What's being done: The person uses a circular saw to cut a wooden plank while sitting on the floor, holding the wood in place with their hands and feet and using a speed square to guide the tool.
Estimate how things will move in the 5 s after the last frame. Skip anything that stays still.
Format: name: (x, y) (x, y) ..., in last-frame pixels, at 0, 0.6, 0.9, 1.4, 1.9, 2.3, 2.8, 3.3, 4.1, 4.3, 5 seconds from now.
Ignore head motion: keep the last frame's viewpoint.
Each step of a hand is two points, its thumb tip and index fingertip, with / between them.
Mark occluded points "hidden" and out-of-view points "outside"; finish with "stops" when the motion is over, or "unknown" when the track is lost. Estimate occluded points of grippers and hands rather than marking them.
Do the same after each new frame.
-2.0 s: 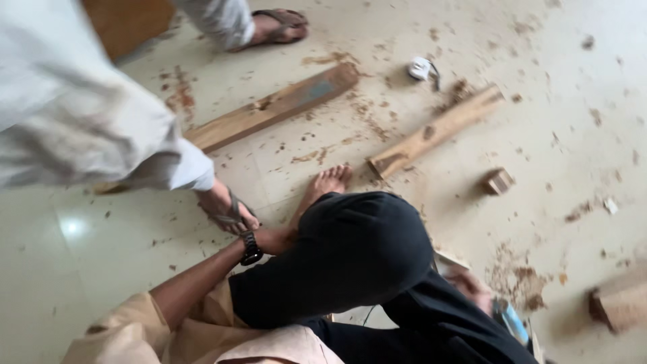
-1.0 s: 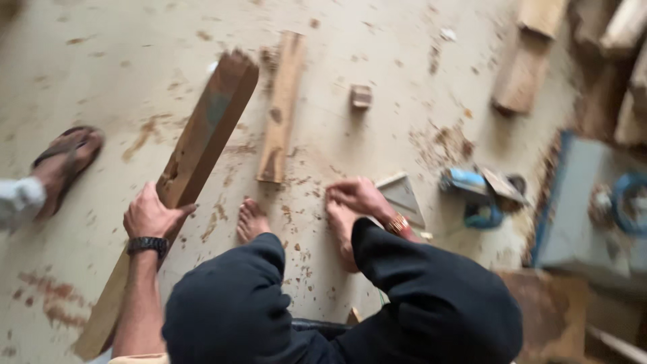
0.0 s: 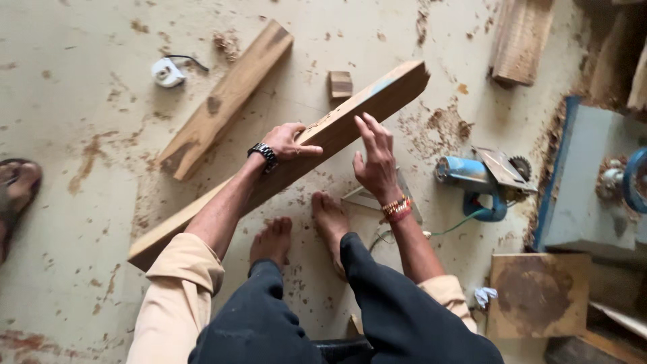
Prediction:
long dark wooden plank: (288, 160) (295, 162) (299, 165) (296, 133) (284, 108) (279, 116) (282, 124) (287, 105) (311, 122) (311, 122) (290, 125)
light knotted wooden plank: (226, 99) (226, 99) (226, 99) (226, 99) (233, 63) (227, 50) (231, 48) (292, 45) stops
small wooden block: (341, 84) (341, 84) (341, 84) (341, 84) (351, 78) (354, 68) (354, 68) (354, 68) (336, 58) (276, 128) (245, 182)
blue circular saw: (487, 182) (487, 182) (487, 182) (487, 182) (487, 182) (487, 182) (487, 182) (487, 182) (517, 195) (514, 196) (519, 192)
left hand: (322, 150)/(308, 132) (251, 180)/(256, 159) (260, 180)/(260, 167) (252, 157)/(254, 127) (225, 105)/(222, 79) (232, 135)/(223, 112) (283, 94)/(262, 54) (299, 124)/(303, 87) (352, 70)/(347, 53) (297, 137)/(292, 115) (285, 139)/(284, 98)
right hand: (364, 153)/(363, 122) (376, 150)/(367, 127) (367, 156)/(372, 135) (370, 133)/(372, 117) (371, 123)/(374, 95) (379, 115)/(386, 85) (356, 79)/(365, 50) (497, 243)/(480, 238) (520, 222)/(513, 220) (520, 220)/(520, 216) (526, 225)/(521, 220)

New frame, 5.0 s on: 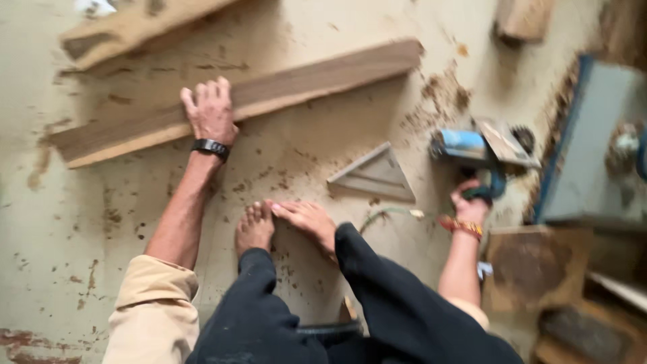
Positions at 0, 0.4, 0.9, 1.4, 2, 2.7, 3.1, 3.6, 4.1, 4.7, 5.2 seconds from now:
long dark wooden plank: (243, 101) (243, 100) (243, 100) (243, 100) (230, 111) (254, 96) (258, 93) (261, 87) stops
small wooden block: (203, 167) (193, 195) stops
metal speed square: (374, 176) (386, 175) (227, 195) (132, 225) (99, 241) stops
blue circular saw: (483, 154) (496, 154) (463, 165) (466, 154) (459, 163) (324, 139) (324, 151) (320, 154) (315, 151) (319, 147) (320, 146)
left hand: (232, 117)/(223, 72) (362, 166)/(363, 165) (177, 213)/(183, 215) (85, 234)/(88, 222) (221, 126)/(224, 97) (257, 125)/(254, 83) (260, 122)/(256, 80) (256, 114)/(260, 78) stops
right hand: (490, 186)/(485, 182) (496, 189)/(491, 185) (309, 232)/(296, 209) (414, 182)/(420, 171) (503, 171)/(503, 172) (374, 107)/(353, 128) (350, 124)/(344, 142) (345, 139)/(341, 155) stops

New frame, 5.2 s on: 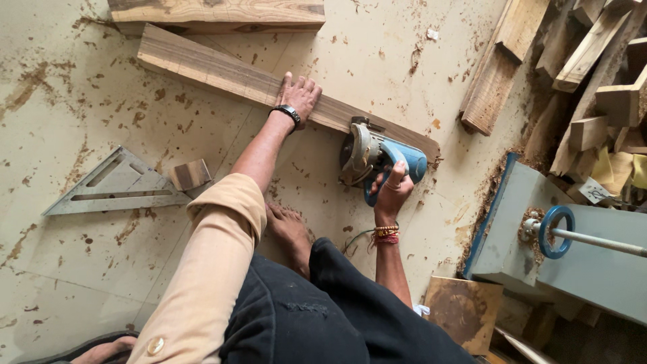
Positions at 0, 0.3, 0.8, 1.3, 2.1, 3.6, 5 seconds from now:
blue circular saw: (379, 160) (380, 158) (379, 155) (377, 155) (377, 152) (382, 145) (385, 136)
right hand: (403, 162)/(383, 171) (403, 161)/(383, 170) (403, 159)/(384, 167) (403, 157)/(383, 167) (403, 153)/(383, 163) (407, 146)/(388, 157) (410, 139)/(389, 151)

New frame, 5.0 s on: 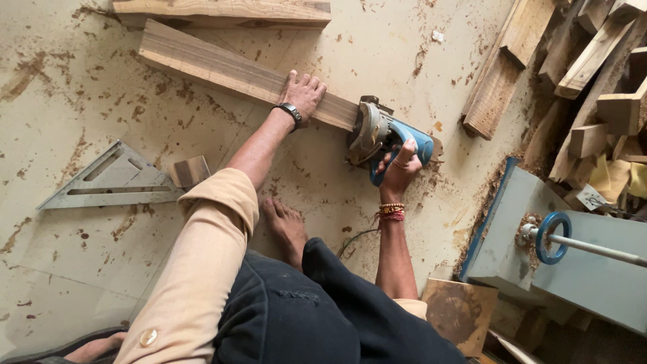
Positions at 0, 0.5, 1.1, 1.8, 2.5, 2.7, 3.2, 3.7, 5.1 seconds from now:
long dark wooden plank: (290, 92) (289, 92) (288, 95) (279, 82) (293, 68) (289, 68) (288, 77) stops
blue circular saw: (388, 136) (390, 131) (397, 101) (464, 131) (434, 139) (420, 134) (395, 139) (390, 134) (386, 128)
left hand: (306, 111)/(322, 86) (304, 114)/(320, 87) (302, 118)/(317, 90) (319, 104)/(308, 82) (315, 96)/(321, 52) (303, 93)/(319, 63) (298, 99)/(318, 69) stops
right hand: (414, 140)/(392, 151) (414, 135)/(393, 147) (425, 92)/(404, 106) (517, 155)/(484, 150) (482, 148)/(453, 150) (461, 139)/(436, 144) (424, 132)/(401, 142) (416, 129)/(395, 140) (410, 131)/(389, 140)

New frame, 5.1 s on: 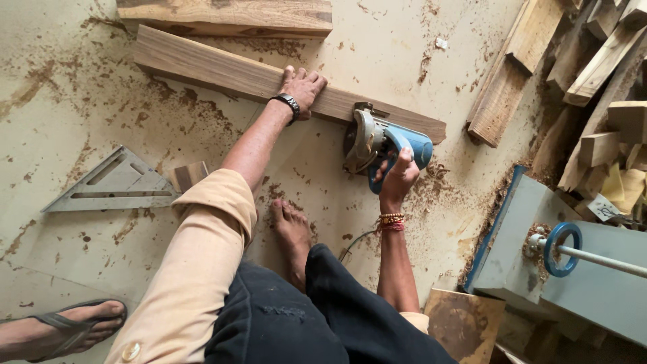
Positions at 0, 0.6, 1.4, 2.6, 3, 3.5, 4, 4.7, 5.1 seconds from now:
long dark wooden plank: (290, 88) (289, 89) (290, 87) (287, 89) (287, 90) (258, 81) (242, 81) (242, 112) (277, 93)
blue circular saw: (385, 145) (385, 139) (386, 130) (387, 123) (388, 121) (393, 107) (437, 125) (433, 207) (437, 214)
left hand: (304, 112)/(323, 83) (303, 112)/(323, 82) (304, 113)/(323, 83) (304, 116)/(323, 85) (304, 115)/(323, 85) (304, 120)/(323, 88) (295, 119)/(314, 94) (268, 145)/(292, 119) (298, 106)/(292, 81)
right hand: (409, 148)/(389, 156) (410, 141)/(389, 151) (412, 131)/(392, 141) (414, 121)/(393, 133) (415, 119)/(394, 131) (420, 104)/(397, 117) (477, 133)/(459, 141) (478, 230)/(456, 225) (482, 242)/(464, 237)

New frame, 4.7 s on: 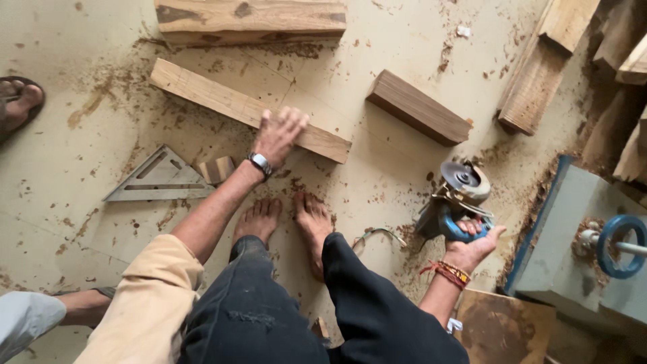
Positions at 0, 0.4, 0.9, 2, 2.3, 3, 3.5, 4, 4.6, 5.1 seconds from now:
long dark wooden plank: (251, 111) (279, 91) (330, 77) (334, 132) (324, 128) (325, 122) (294, 110) (352, 130) (313, 77) (283, 53)
light knotted wooden plank: (251, 20) (251, 20) (251, 20) (251, 20) (251, 20) (251, 20) (251, 20) (251, 20) (217, 16) (210, 9)
blue circular saw: (457, 200) (463, 207) (471, 219) (469, 221) (470, 216) (472, 218) (474, 220) (471, 215) (472, 221) (480, 217)
left hand: (278, 141)/(299, 115) (300, 102)/(293, 78) (340, 75)/(306, 68) (329, 156)/(341, 143) (312, 145)/(339, 150) (320, 169)/(304, 134) (287, 88)/(298, 92) (362, 124)/(365, 91) (319, 88)/(293, 52) (295, 45)/(285, 22)
right hand: (510, 225)/(483, 219) (516, 238)/(493, 232) (528, 253)/(505, 249) (526, 247)/(503, 243) (526, 247)/(503, 240) (524, 249)/(505, 251) (525, 252)/(509, 256) (524, 243)/(507, 247) (525, 248)/(509, 248) (527, 250)/(514, 258)

